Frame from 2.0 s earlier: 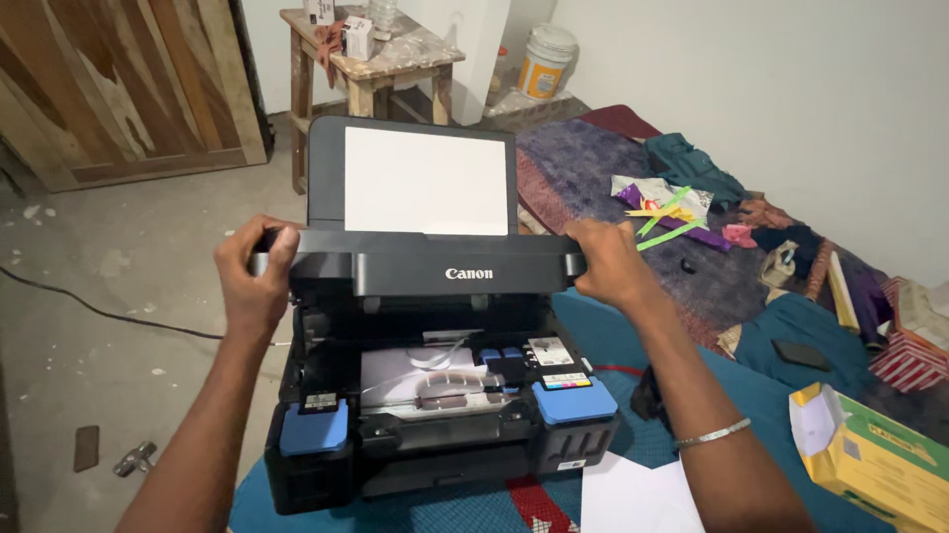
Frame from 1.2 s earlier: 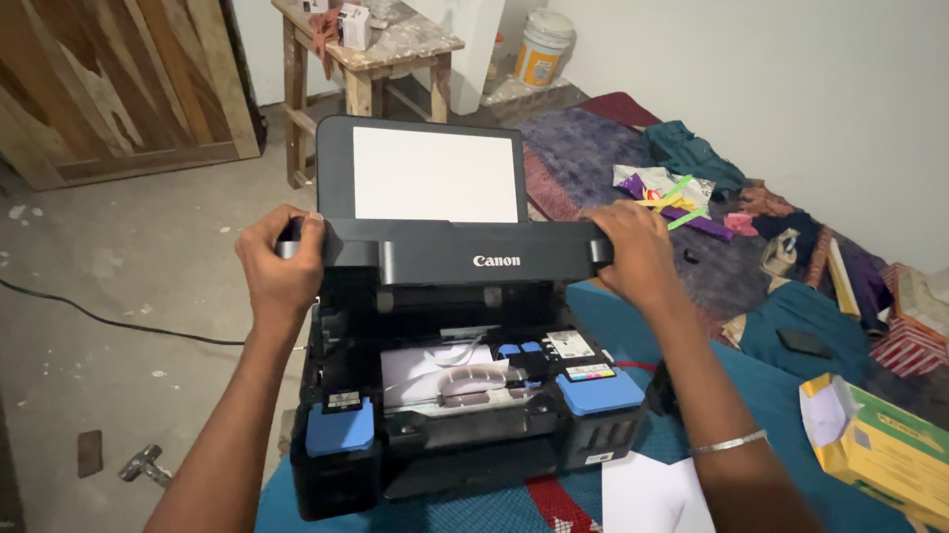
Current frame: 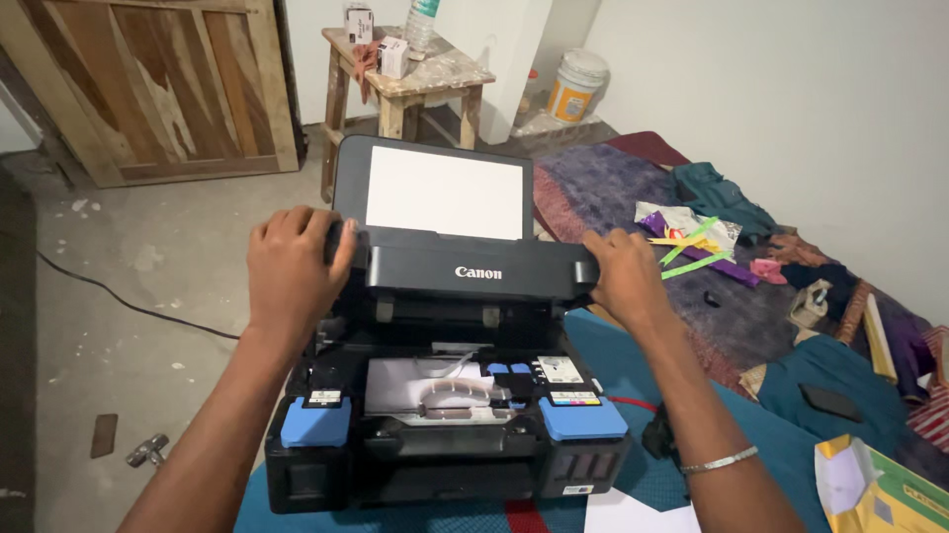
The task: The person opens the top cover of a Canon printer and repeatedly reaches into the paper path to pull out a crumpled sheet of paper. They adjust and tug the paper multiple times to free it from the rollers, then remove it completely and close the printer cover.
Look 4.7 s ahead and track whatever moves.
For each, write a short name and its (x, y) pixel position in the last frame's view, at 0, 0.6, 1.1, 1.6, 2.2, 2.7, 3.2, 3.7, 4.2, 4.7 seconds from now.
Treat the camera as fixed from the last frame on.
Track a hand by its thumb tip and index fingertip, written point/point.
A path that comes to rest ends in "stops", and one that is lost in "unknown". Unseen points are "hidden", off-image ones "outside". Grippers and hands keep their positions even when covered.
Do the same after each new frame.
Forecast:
left hand: (351, 228)/(336, 225) (412, 317)/(364, 219) (400, 294)/(356, 231) (403, 302)/(358, 229) (401, 298)/(370, 230) (394, 297)/(370, 226) (390, 292)/(370, 227) (397, 298)/(373, 225) stops
right hand: (600, 280)/(588, 246) (600, 287)/(586, 242) (601, 280)/(587, 239) (596, 284)/(589, 243) (596, 278)/(588, 242) (485, 368)/(489, 353) (477, 388)/(475, 373) (479, 376)/(478, 368) stops

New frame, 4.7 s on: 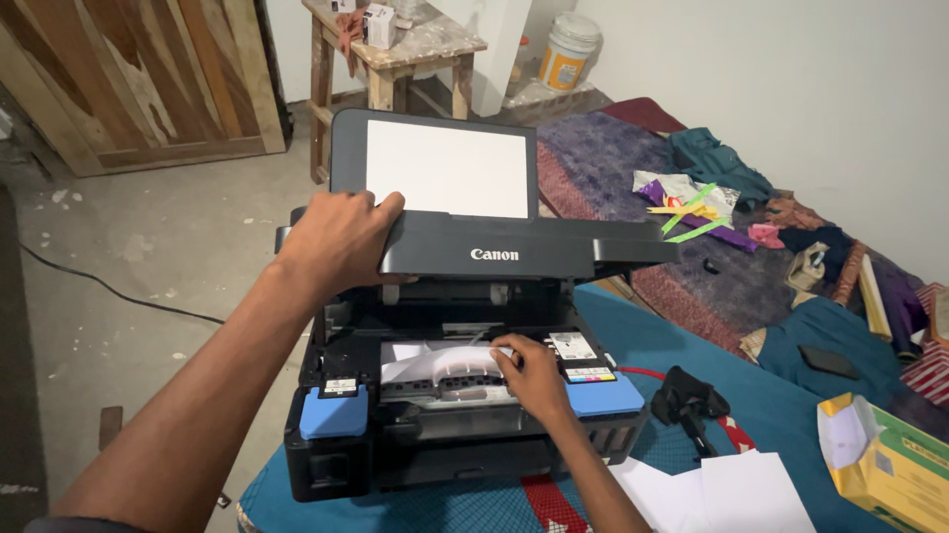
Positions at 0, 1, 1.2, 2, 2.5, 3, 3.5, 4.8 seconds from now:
right hand: (494, 356)/(492, 348) (497, 351)/(496, 347) (495, 358)/(495, 353) (477, 357)/(482, 351) (476, 358)/(474, 346) (479, 361)/(477, 353) (473, 358)/(472, 351) (450, 355)/(450, 343)

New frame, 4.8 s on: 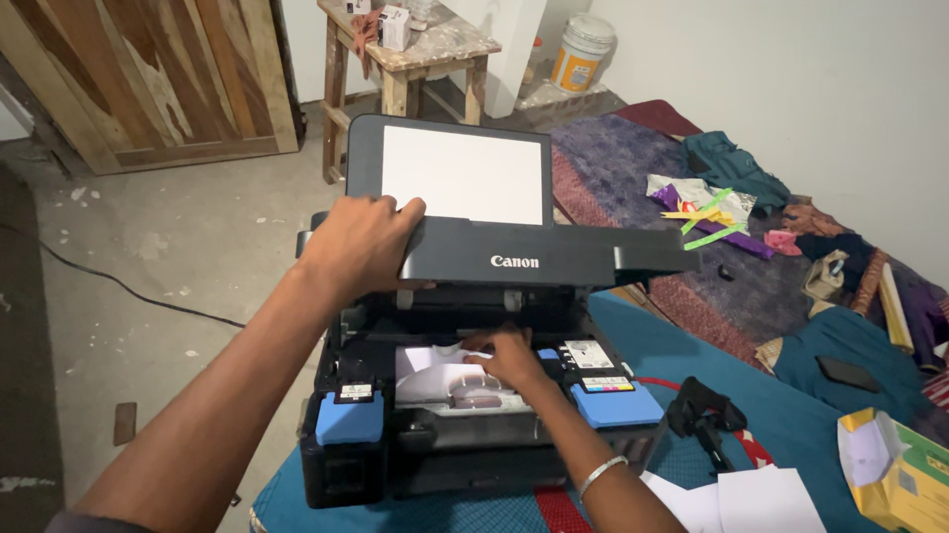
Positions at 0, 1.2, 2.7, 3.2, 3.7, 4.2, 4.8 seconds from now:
left hand: (430, 292)/(399, 220) (430, 293)/(401, 222) (428, 290)/(401, 222) (421, 285)/(403, 221) (408, 279)/(403, 221) (394, 292)/(394, 231) (423, 297)/(393, 228)
right hand: (466, 360)/(465, 348) (460, 375)/(452, 352) (459, 390)/(459, 379) (466, 380)/(466, 371) (470, 382)/(469, 371) stops

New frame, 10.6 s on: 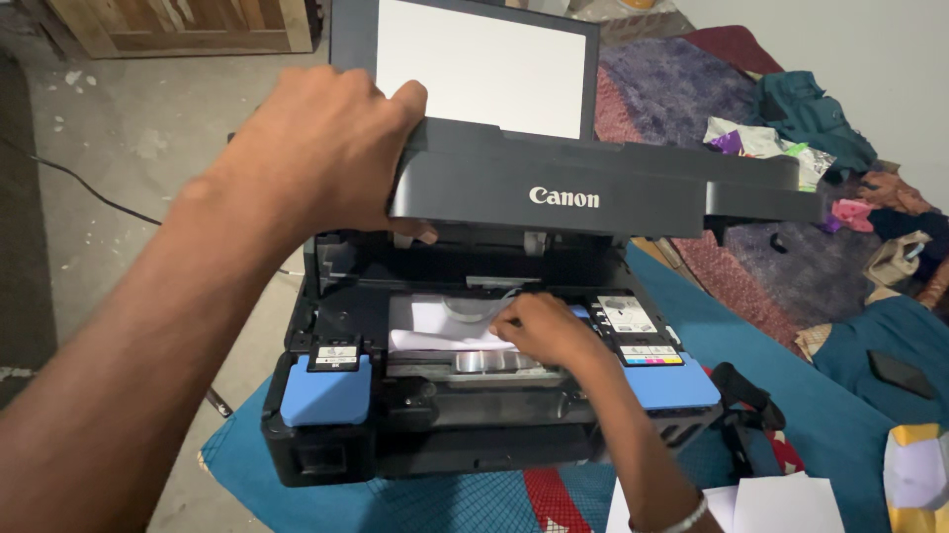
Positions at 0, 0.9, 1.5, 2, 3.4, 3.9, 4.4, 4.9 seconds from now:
right hand: (494, 330)/(499, 338) (486, 323)/(489, 305) (493, 318)/(486, 310) (492, 315)/(480, 296) (492, 320)/(473, 311) (486, 314)/(472, 305) (488, 310)/(482, 303) (484, 306)/(480, 295)

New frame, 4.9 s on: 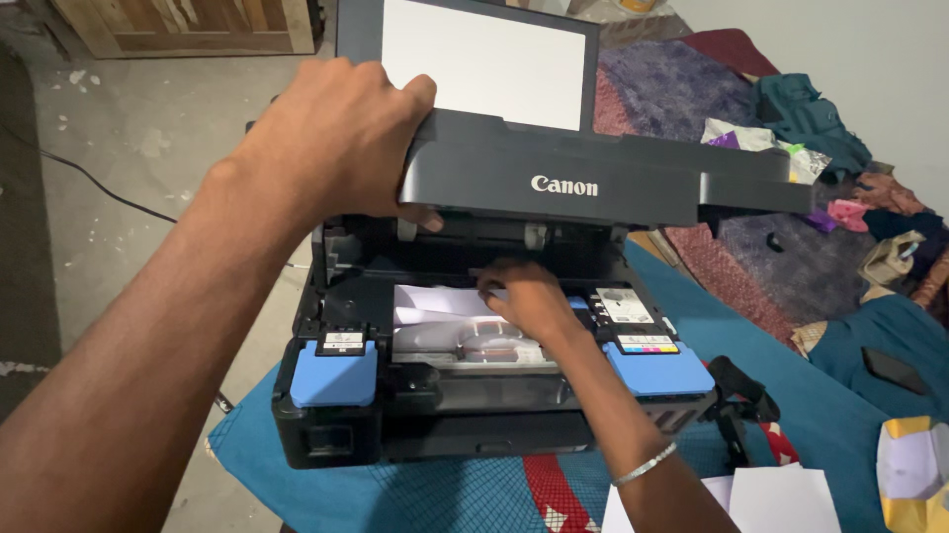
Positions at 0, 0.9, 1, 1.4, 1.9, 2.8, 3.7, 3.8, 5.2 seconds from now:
right hand: (488, 298)/(483, 287) (477, 295)/(476, 288) (479, 295)/(478, 288) (479, 293)/(474, 279) (482, 288)/(485, 278) (490, 310)/(490, 305) (433, 296)/(437, 293) (437, 297)/(442, 298) (452, 294)/(443, 288)

